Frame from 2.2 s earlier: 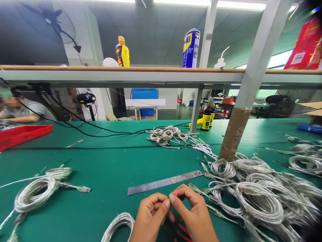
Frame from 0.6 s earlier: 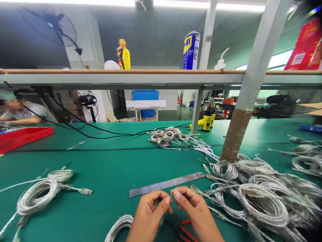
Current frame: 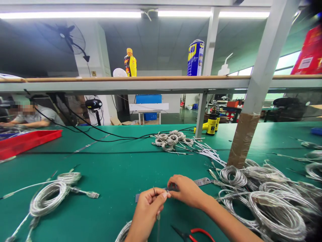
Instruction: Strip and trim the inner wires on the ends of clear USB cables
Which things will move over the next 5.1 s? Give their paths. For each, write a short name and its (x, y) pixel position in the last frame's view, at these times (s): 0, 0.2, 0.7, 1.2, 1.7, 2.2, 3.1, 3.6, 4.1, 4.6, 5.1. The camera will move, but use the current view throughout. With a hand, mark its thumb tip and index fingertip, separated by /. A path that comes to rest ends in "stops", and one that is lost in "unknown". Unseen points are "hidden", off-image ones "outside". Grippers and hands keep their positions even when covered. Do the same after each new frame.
steel ruler: (174, 190) (174, 189) (176, 186) (205, 173) (212, 181) (213, 181) (198, 180) (191, 189) stops
coiled clear USB cable: (127, 234) (129, 234) (130, 233) (127, 235) (128, 240) outside outside (128, 240) stops
left hand: (170, 190)/(170, 197) (169, 190)/(168, 198) (168, 191)/(169, 199) (173, 201)/(175, 211) (173, 202)/(175, 213) (175, 205)/(176, 215) (172, 199)/(172, 199) (175, 200)/(176, 210) (171, 197)/(175, 200) (172, 195)/(175, 203) (173, 195)/(175, 200)
right hand: (170, 192)/(169, 189) (166, 197)/(163, 188) (162, 182)/(163, 185) (185, 165)/(195, 181) (194, 171)/(203, 186) (194, 171)/(204, 187) (179, 174)/(185, 188) (175, 199)/(171, 208) (170, 200)/(166, 199) (166, 215)/(165, 221) (169, 231)/(166, 220)

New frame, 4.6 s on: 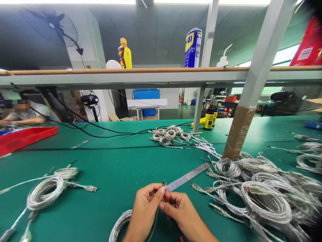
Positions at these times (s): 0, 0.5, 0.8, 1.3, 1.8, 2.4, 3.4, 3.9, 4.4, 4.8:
red-handled scissors: (181, 237) (181, 237) (185, 228) (183, 207) (183, 211) (184, 213) hidden hidden (188, 225) (188, 225)
coiled clear USB cable: (124, 227) (123, 227) (122, 229) (124, 227) (124, 227) (125, 227) (107, 213) (57, 186) stops
left hand: (167, 187)/(169, 194) (167, 187)/(170, 191) (168, 186)/(171, 192) (170, 190)/(172, 199) (172, 191)/(174, 200) (172, 193)/(174, 204) (92, 147)/(95, 148) (55, 145)/(17, 142) (119, 152)/(117, 149) (165, 178)/(170, 179)
right hand: (160, 205)/(160, 211) (164, 220)/(161, 210) (198, 233)/(187, 221) (178, 204)/(179, 210) (172, 212)/(184, 217) (171, 212)/(189, 221) unknown

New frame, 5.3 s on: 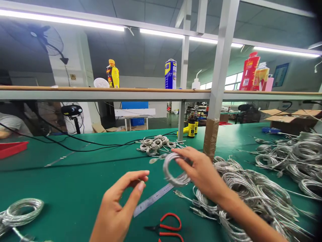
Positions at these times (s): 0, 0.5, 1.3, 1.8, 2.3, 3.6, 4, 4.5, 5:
coiled clear USB cable: (177, 169) (124, 233) (125, 225) (124, 222) (124, 221) (121, 222) (122, 221) stops
left hand: (144, 185)/(147, 177) (142, 202)/(149, 198) (165, 211)/(169, 215) (163, 198)/(164, 208) (159, 193)/(161, 198) (155, 190)/(159, 194) (156, 189)/(160, 194) (160, 191)/(162, 199) (162, 196)/(164, 202)

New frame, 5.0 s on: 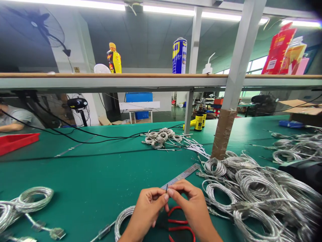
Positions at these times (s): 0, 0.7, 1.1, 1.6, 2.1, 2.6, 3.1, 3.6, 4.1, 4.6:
red-handled scissors: (176, 225) (176, 225) (176, 225) (176, 225) (172, 224) (179, 199) (176, 207) (176, 207) (176, 207) (178, 215)
left hand: (170, 192)/(173, 199) (166, 189)/(167, 193) (166, 188)/(169, 191) (169, 191)/(171, 197) (168, 189)/(170, 195) (166, 189)/(167, 196) (163, 187)/(164, 192) (163, 187)/(164, 193) (163, 188)/(164, 194) (165, 185)/(166, 189)
right hand: (170, 190)/(169, 192) (161, 201)/(159, 202) (160, 204)/(160, 209) (157, 209)/(161, 216) (183, 231)/(175, 220) (176, 198)/(176, 203) (167, 206)/(182, 211) (167, 205)/(184, 213) (166, 203)/(183, 214) (182, 214)/(184, 215)

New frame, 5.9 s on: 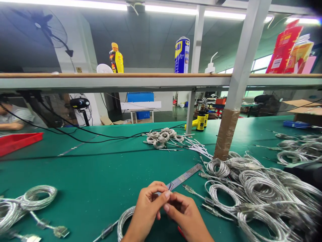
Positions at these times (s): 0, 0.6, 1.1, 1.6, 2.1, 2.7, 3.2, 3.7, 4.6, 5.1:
red-handled scissors: (180, 227) (180, 227) (181, 219) (180, 204) (180, 206) (180, 207) (187, 204) (192, 222) (193, 228) (193, 228)
coiled clear USB cable: (130, 225) (130, 225) (130, 225) (131, 225) (132, 226) (132, 225) (131, 224) (124, 222) (109, 214) (109, 215)
left hand: (171, 191)/(172, 197) (173, 192)/(174, 197) (172, 191)/(173, 198) (170, 190)/(172, 198) (167, 190)/(168, 198) (168, 189)/(169, 198) (172, 193)/(172, 201) outside (152, 199)/(151, 210) (148, 203)/(148, 210)
right hand: (165, 204)/(163, 204) (163, 214)/(164, 220) (185, 219)/(179, 211) (190, 206)/(184, 207) (170, 206)/(181, 211) (170, 203)/(185, 213) (175, 197)/(190, 210) (197, 230)/(195, 216) (152, 189)/(160, 196) (159, 176)/(166, 190)

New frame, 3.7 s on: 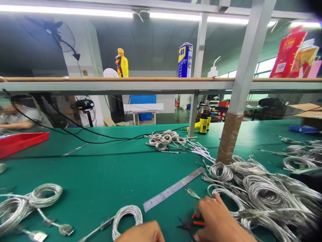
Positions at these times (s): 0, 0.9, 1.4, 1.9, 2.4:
steel ruler: (175, 188) (176, 189) (180, 184) stops
coiled clear USB cable: (128, 222) (113, 213) stops
left hand: outside (155, 201)/(154, 212) (152, 205)/(152, 212) (149, 207)/(152, 214) (149, 212)/(152, 219)
right hand: (200, 234)/(198, 220) (155, 191)/(162, 198) (162, 178)/(169, 192) (161, 180)/(167, 194) (160, 180)/(166, 194)

